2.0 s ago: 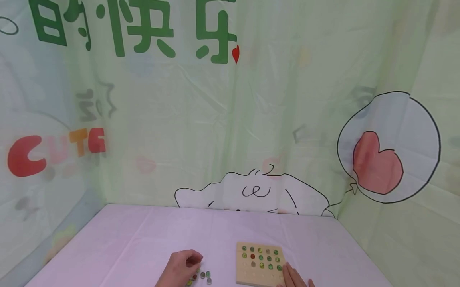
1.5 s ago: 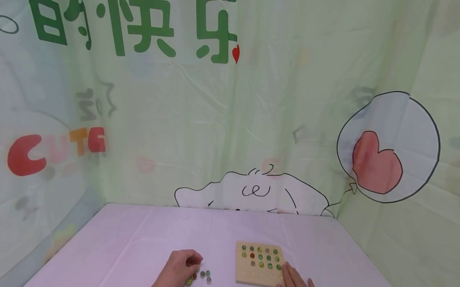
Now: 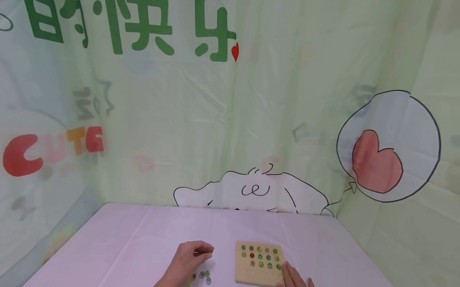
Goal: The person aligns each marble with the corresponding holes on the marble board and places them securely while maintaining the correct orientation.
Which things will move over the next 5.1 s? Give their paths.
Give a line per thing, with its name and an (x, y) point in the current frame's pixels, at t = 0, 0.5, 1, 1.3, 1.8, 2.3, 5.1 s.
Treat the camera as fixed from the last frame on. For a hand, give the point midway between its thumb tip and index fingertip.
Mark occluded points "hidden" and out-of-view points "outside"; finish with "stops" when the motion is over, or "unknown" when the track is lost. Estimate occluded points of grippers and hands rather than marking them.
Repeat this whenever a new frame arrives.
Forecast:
yellow-green glass marble: (211, 253) (224, 253) (234, 255) (239, 255) (243, 257) (244, 260) (244, 262)
left hand: (224, 253) (236, 251) (246, 254) (251, 254) (256, 256) (258, 257) (220, 262)

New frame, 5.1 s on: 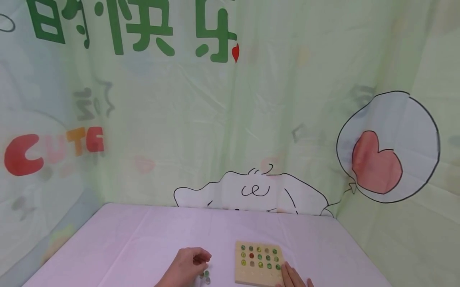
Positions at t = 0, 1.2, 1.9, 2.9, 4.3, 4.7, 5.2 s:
green glass marble: (206, 273) (211, 270) (213, 265) (237, 263) (272, 270) (277, 272) (280, 274)
left hand: (220, 262) (223, 273) (226, 266) (250, 264) (284, 270) (289, 272) (291, 273)

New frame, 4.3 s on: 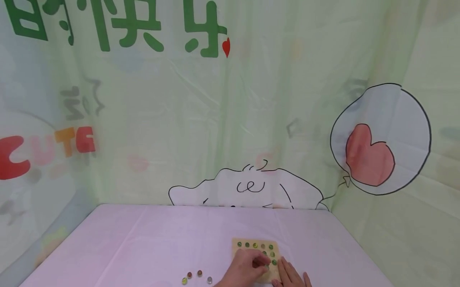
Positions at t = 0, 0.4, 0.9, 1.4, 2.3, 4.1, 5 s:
green glass marble: (268, 266) (274, 267) (276, 270) stops
left hand: (280, 266) (285, 267) (287, 269) (289, 268) (283, 265) (240, 257) (226, 265)

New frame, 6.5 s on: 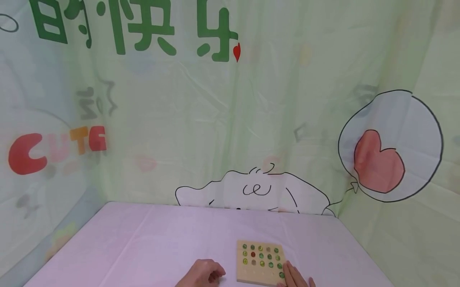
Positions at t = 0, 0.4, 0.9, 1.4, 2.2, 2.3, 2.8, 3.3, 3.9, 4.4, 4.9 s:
clear gray glass marble: (216, 280) (219, 278) (224, 274) (234, 271) (247, 267) (249, 267) (259, 268) (267, 268) (273, 270) stops
left hand: (232, 279) (234, 276) (236, 273) (245, 271) (259, 268) (261, 267) (271, 267) (279, 268) (286, 270) stops

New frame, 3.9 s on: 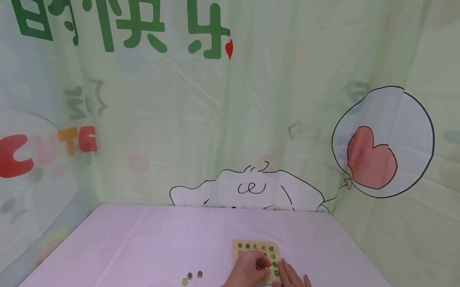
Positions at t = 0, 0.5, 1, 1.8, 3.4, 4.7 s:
left hand: (281, 268) (279, 269) (278, 268) (260, 262) (230, 258) (216, 269)

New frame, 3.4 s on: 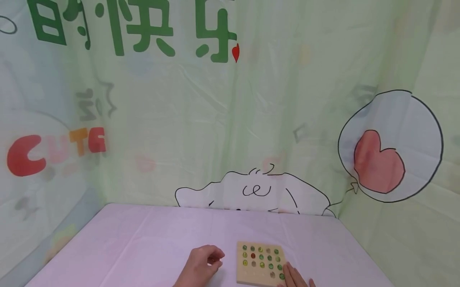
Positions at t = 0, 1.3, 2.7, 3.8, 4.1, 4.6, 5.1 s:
dark green-brown glass marble: hidden hidden (208, 269) (222, 263) (228, 260) (236, 260) (244, 259)
left hand: (235, 260) (221, 270) (221, 269) (235, 264) (240, 262) (248, 261) (257, 261)

